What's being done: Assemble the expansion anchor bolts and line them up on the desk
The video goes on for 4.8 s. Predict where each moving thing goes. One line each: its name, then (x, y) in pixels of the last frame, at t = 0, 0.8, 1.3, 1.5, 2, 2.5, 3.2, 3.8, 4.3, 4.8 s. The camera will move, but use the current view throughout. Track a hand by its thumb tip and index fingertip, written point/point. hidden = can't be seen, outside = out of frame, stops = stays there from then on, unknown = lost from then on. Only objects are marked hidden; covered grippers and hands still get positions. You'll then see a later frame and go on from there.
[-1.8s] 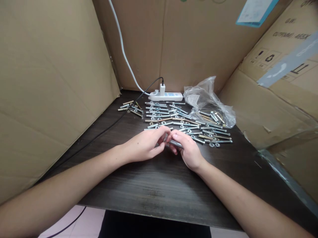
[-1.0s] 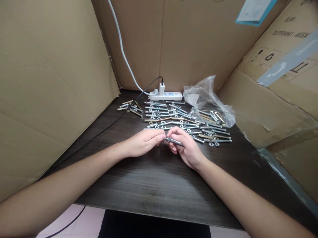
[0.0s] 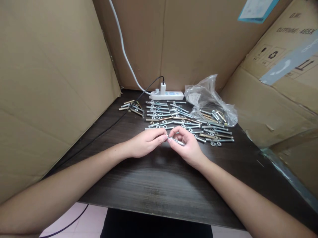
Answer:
left hand: (168, 137)/(164, 144) (168, 137)/(165, 143) (168, 140)/(163, 146) (169, 142)/(166, 143) (168, 141)/(167, 140) (164, 140)/(170, 131) (162, 139)/(168, 134) (167, 141)/(163, 145) (163, 139)/(167, 138) (168, 140)/(164, 143)

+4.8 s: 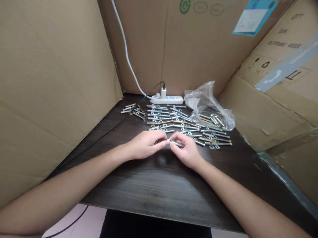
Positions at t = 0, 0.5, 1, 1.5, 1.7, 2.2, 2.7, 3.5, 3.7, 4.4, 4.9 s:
left hand: (169, 143)/(165, 146) (165, 141)/(165, 144) (169, 145)/(163, 149) (168, 145)/(165, 148) (169, 146)/(167, 146) (169, 143)/(167, 144) (165, 143)/(170, 143) (166, 144)/(170, 142) (170, 143)/(167, 145) (165, 145)/(170, 143) (168, 142)/(165, 147)

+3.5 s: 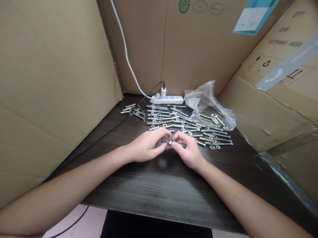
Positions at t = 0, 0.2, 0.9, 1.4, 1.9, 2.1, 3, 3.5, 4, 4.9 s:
left hand: (167, 144)/(170, 142) (170, 144)/(167, 145) (165, 145)/(170, 143) (168, 142)/(165, 147) (166, 144)/(171, 141) (167, 141)/(167, 143) (169, 143)/(166, 147) (168, 147)/(170, 144) (168, 147)/(169, 144) (170, 147)/(168, 147)

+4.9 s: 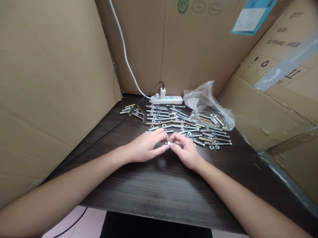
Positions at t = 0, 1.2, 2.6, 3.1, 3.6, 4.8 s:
silver expansion anchor bolt with nut: (174, 144) (172, 144) (225, 120) (221, 121) hidden hidden
left hand: (169, 147)/(167, 147) (164, 147)/(165, 144) (155, 127)/(157, 130) (150, 126)/(153, 128) (149, 132)/(151, 132) (151, 131)/(153, 131)
right hand: (170, 146)/(171, 146) (171, 145)/(171, 146) (222, 119)/(221, 120) (219, 122)/(217, 122) (203, 121)/(200, 120) (178, 129)/(175, 129)

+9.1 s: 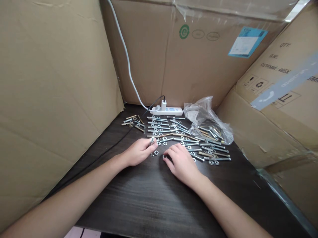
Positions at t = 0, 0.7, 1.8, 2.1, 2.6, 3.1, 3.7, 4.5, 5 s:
long silver bolt: (152, 142) (150, 141) (161, 150) (161, 151) (161, 151) (162, 152) (145, 132) (151, 141) (154, 144)
metal expansion sleeve: (151, 142) (150, 142) (158, 150) (158, 151) (158, 151) (160, 152) hidden hidden hidden
flat silver washer: (164, 157) (165, 157) (168, 150) (168, 151) (167, 150) (165, 152) hidden hidden hidden
dark split lock washer: (153, 155) (153, 155) (153, 155) (153, 155) (153, 155) (153, 155) (153, 155) (159, 157) (166, 150)
left hand: (158, 144)/(151, 151) (157, 144)/(154, 148) (158, 152)/(155, 157) (158, 153)/(154, 157) (159, 154)/(155, 159) (162, 155)/(159, 158) (150, 132)/(149, 135) (156, 139)/(153, 144) (160, 146)/(158, 149)
right hand: (164, 158)/(164, 157) (165, 158)/(164, 157) (173, 154)/(167, 152) (174, 154)/(166, 151) (173, 153)/(165, 149) (168, 156)/(163, 152) (157, 159)/(152, 153) (160, 160)/(160, 160) (168, 152)/(165, 153)

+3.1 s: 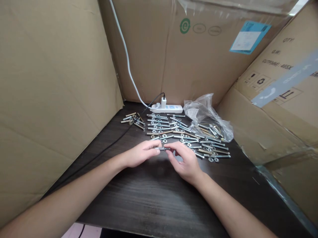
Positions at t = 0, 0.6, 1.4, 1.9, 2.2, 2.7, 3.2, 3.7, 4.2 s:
long silver bolt: (161, 149) (145, 129) (150, 138) (154, 141) (156, 146) (160, 148) (160, 149) (157, 143) (157, 142)
dark split lock washer: (152, 152) (152, 152) (159, 154) (165, 147) (165, 148) (165, 148) (164, 149) hidden hidden
left hand: (162, 152)/(159, 155) (150, 129)/(148, 132) (156, 137)/(153, 141) (160, 143)/(158, 146) (163, 149)/(162, 150) (165, 148)/(162, 151) (164, 147)/(163, 151) (161, 141)/(158, 146) (161, 141)/(158, 145)
right hand: (168, 153)/(163, 149) (156, 156)/(152, 150) (159, 157)/(160, 158) (168, 149)/(165, 150) (168, 149)/(164, 150) (169, 150)/(164, 149) (166, 153)/(163, 148) (165, 155)/(164, 150) (166, 153)/(164, 151)

